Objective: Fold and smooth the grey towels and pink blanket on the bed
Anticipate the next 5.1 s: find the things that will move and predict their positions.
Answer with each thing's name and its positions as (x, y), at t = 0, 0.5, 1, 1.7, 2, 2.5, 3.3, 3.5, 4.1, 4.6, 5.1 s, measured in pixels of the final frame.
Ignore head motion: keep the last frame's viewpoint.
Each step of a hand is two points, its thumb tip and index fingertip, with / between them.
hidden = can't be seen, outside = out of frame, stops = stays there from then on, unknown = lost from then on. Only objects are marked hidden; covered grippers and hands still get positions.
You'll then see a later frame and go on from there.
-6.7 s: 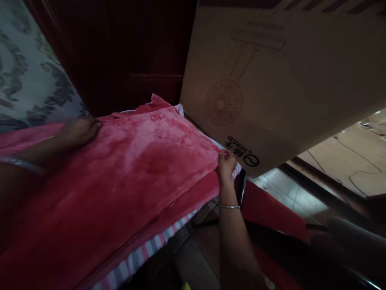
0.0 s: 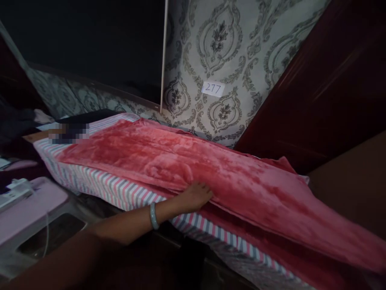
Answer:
pink fleece blanket: (202, 173) (183, 166) (175, 164) (188, 161) (188, 165) (187, 165) (185, 164) (181, 162) (181, 164) (168, 153) (156, 153)
left hand: (206, 198)/(207, 197) (166, 188)/(176, 181) (81, 154)/(82, 151) (82, 139)/(78, 137) (88, 147)/(84, 144) unknown

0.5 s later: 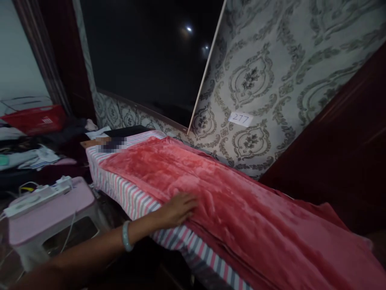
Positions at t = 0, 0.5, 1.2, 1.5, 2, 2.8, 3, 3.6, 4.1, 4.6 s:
pink fleece blanket: (208, 192) (201, 188) (213, 187) (212, 190) (211, 191) (210, 189) (206, 186) (205, 188) (191, 172) (179, 171)
left hand: (191, 212)/(200, 207) (121, 163)/(122, 159) (124, 150)/(121, 147) (126, 157)/(123, 154) unknown

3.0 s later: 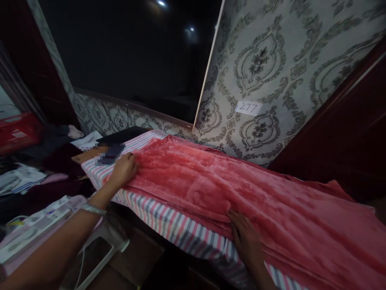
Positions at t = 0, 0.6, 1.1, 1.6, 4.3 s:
pink fleece blanket: (226, 185) (229, 191) (211, 178) (199, 178) (210, 185)
left hand: (138, 162)/(137, 157) (156, 172)/(155, 161) (156, 177)/(155, 162) (155, 178)/(155, 162) (195, 188)/(198, 182)
right hand: (232, 224)/(225, 215) (201, 163)/(197, 163) (168, 144)/(167, 145) (166, 136)/(167, 136) (259, 232)/(252, 225)

